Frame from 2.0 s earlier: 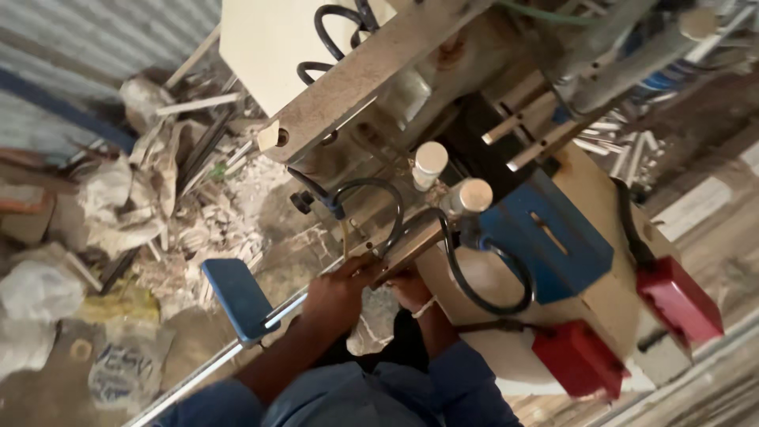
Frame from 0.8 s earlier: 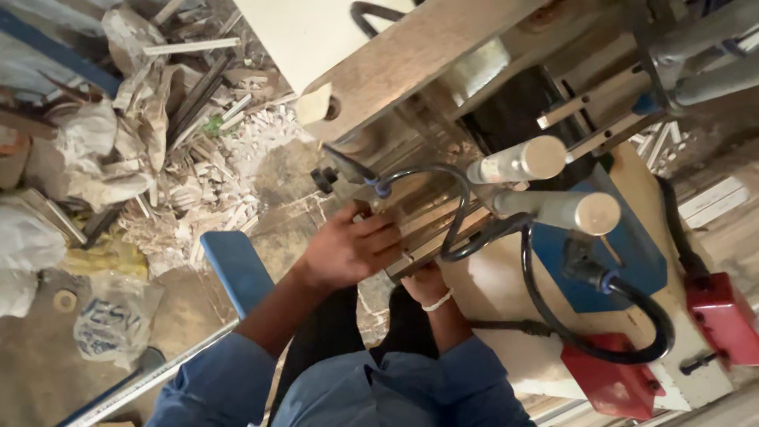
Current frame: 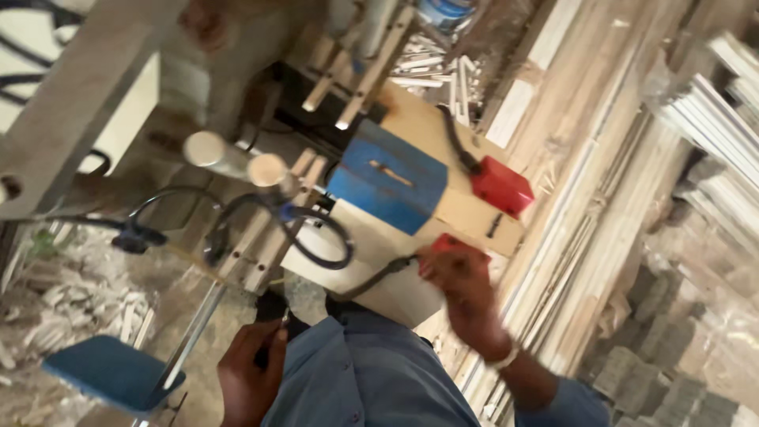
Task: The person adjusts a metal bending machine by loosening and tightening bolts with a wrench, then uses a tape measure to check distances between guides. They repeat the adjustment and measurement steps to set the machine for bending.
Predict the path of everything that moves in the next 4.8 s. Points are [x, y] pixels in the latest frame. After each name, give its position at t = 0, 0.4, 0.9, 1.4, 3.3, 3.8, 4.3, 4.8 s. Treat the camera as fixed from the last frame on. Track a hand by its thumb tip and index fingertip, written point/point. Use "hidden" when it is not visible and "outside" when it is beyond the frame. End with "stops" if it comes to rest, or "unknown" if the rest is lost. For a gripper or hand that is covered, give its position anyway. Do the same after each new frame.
L-shaped steel Allen key: [285, 319] [399, 239] [423, 183] [413, 193] stops
small open-ended wrench: hidden [449, 198] [461, 214] stops
round cream tape measure: hidden hidden hidden hidden hidden [469, 277] [436, 375] [483, 345]
left hand: [284, 328]/[279, 319] [402, 253]/[399, 239] [422, 200]/[428, 183] [491, 253]/[496, 223] unknown
right hand: [434, 278]/[420, 260] [455, 208]/[456, 194] [485, 212]/[492, 206] [585, 328]/[588, 326] outside [414, 252]/[412, 227] [430, 372]/[441, 348] [471, 344]/[466, 333]

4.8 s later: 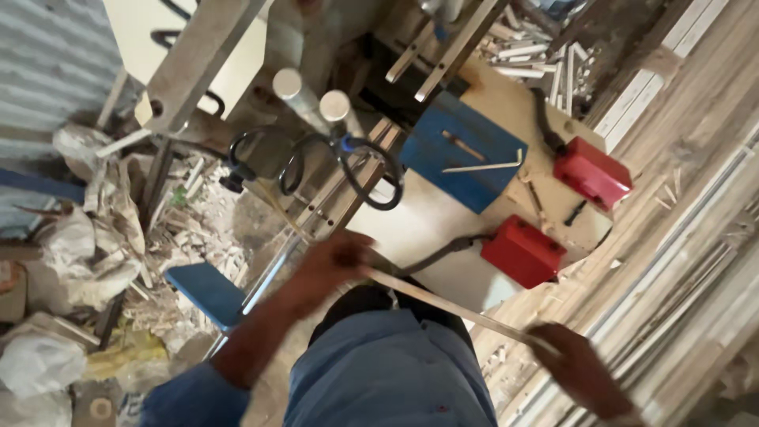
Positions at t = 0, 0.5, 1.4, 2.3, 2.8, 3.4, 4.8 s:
round cream tape measure: [548, 350] [629, 381] [666, 388] hidden hidden [535, 330] [509, 273]
left hand: [369, 276]/[374, 251] [357, 210]/[369, 218] [413, 196]/[416, 209] [418, 196]/[422, 209] [398, 206]/[421, 211] [421, 200]/[420, 212] [407, 195]/[416, 202]
right hand: [533, 346]/[529, 334] [607, 370]/[617, 369] [634, 366]/[645, 374] [661, 395]/[667, 404] [622, 399]/[633, 407] [521, 309]/[537, 326] [496, 256]/[510, 277]

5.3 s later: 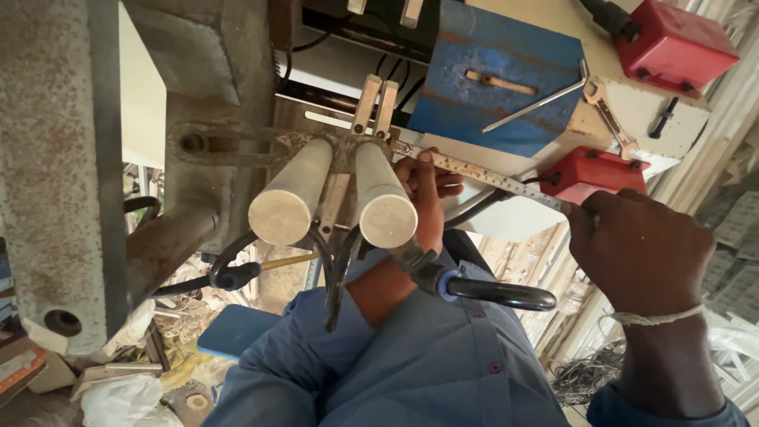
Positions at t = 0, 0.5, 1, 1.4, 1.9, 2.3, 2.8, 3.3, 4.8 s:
round cream tape measure: [593, 217] [590, 207] [590, 201] [596, 200] [593, 206] [587, 208] [582, 203] [580, 202] hidden
left hand: [427, 157]/[435, 153] [424, 153]/[432, 154] [425, 150]/[434, 157] [428, 147]/[437, 155] [430, 149]/[437, 158] [425, 151]/[432, 160] [422, 146]/[430, 156] [422, 147]/[430, 157] [435, 177]/[442, 184]
right hand: [573, 206]/[595, 218] [567, 196]/[588, 206] [571, 193]/[597, 208] [581, 198]/[606, 216] [574, 190]/[602, 209] [574, 190]/[599, 215] [568, 196]/[581, 208] [566, 187]/[583, 208] [427, 155]/[446, 146]

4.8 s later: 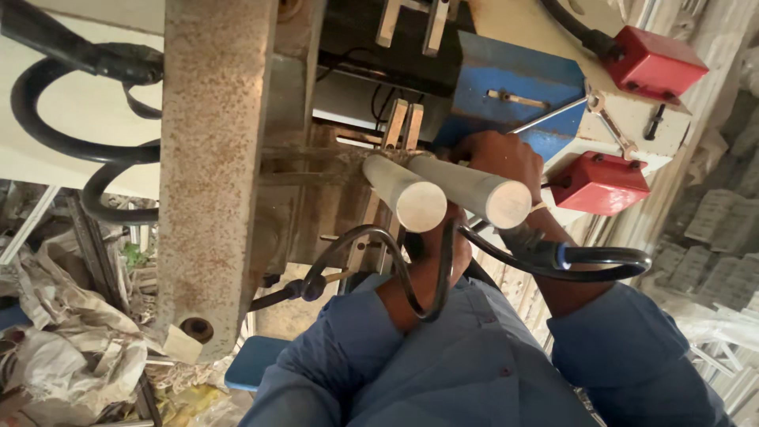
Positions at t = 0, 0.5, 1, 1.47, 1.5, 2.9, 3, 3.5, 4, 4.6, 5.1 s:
L-shaped steel Allen key: [549, 115] [549, 115] [549, 115] [549, 115] [549, 115] [549, 115] [549, 115] [549, 115] [549, 115] [467, 194] [411, 248]
small open-ended wrench: [611, 126] [611, 126] [611, 126] [611, 126] [611, 126] [611, 126] [611, 126] [611, 126] [611, 126] [604, 117] [570, 111]
round cream tape measure: hidden hidden hidden [465, 237] [467, 240] hidden hidden [495, 273] [703, 118] [663, 106] [655, 111]
left hand: [448, 192]/[454, 198] [443, 189]/[450, 194] [441, 196]/[447, 202] [399, 291]/[400, 278] [398, 291]/[397, 276] [393, 275]/[383, 255] [394, 275]/[382, 254] [411, 297]/[401, 280] [548, 213]/[549, 191] [485, 185]/[481, 183] [408, 298]/[398, 288]
right hand: [444, 171]/[459, 162] [441, 175]/[448, 158] [438, 183]/[451, 154] [447, 234]/[454, 229] [444, 242]/[452, 236] [412, 258]/[424, 257] [413, 259]/[425, 258] [481, 265]/[482, 259] [724, 98]/[740, 55] [612, 132]/[638, 98] [585, 119]/[597, 110]

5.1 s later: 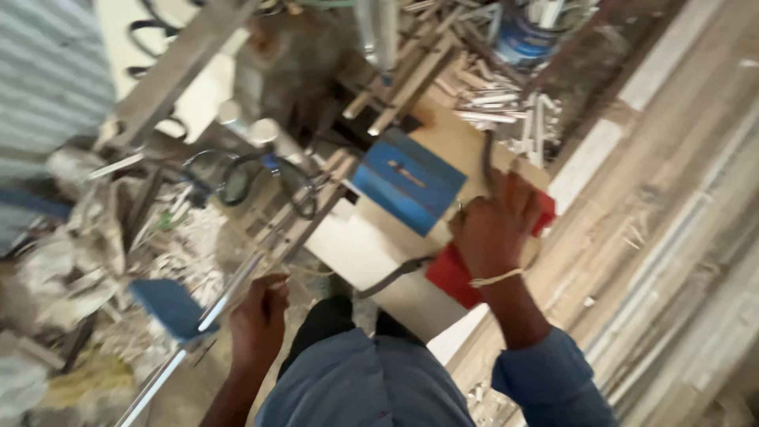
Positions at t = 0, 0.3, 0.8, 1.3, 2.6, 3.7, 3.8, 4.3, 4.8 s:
L-shaped steel Allen key: [301, 245] [272, 258] [273, 255] [273, 251] [280, 247] [289, 275] stops
small open-ended wrench: [460, 211] [438, 209] [359, 271] [335, 270] [340, 233] [335, 279] [341, 280] [343, 281] [341, 275]
left hand: [283, 288]/[281, 278] [275, 259]/[276, 246] [285, 257]/[287, 243] [284, 255]/[286, 245] [278, 253]/[279, 243] [281, 263]/[271, 248] [286, 265]/[276, 251] [286, 255]/[276, 244] [287, 256]/[277, 246]
right hand: [461, 215]/[473, 214] [432, 215]/[441, 205] [357, 274]/[358, 267] [340, 270]/[337, 263] [323, 239]/[330, 227] [337, 284]/[334, 274] [341, 289]/[339, 280] [343, 289]/[342, 280] [339, 278]/[337, 271]

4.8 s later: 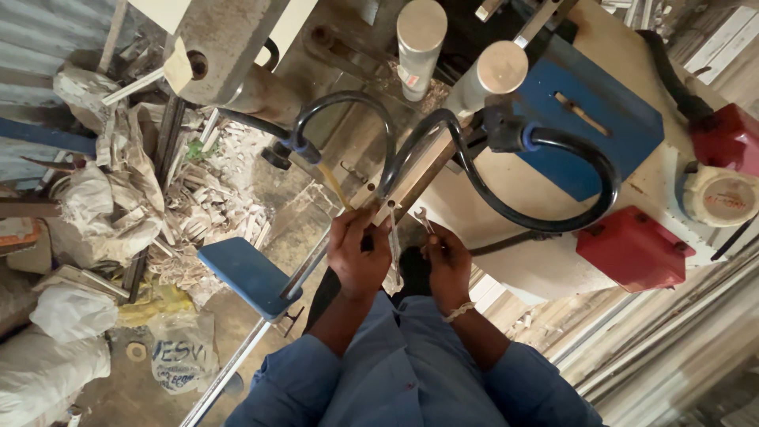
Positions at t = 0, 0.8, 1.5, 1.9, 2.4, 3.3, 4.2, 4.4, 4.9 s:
small open-ended wrench: [428, 229] [436, 256] [397, 284] [403, 283] [409, 275] [406, 273] [431, 274] hidden hidden
round cream tape measure: [722, 198] [722, 198] [722, 198] [722, 198] [722, 198] [722, 198] [722, 198] [722, 198] [705, 204]
left hand: [383, 218]/[373, 208] [369, 227]/[375, 215] [367, 229]/[382, 212] [369, 228]/[382, 210] [375, 230]/[384, 207] [369, 225]/[384, 212] [347, 238]/[358, 225] [285, 270]/[293, 259] [343, 298]/[352, 286]
right hand: [432, 236]/[425, 225] [394, 241]/[404, 244] [387, 234]/[393, 248] [392, 234]/[395, 245] [392, 231]/[401, 251] [387, 229]/[394, 244] [415, 258]/[436, 257] [537, 328]/[561, 332] [656, 218]/[741, 189]

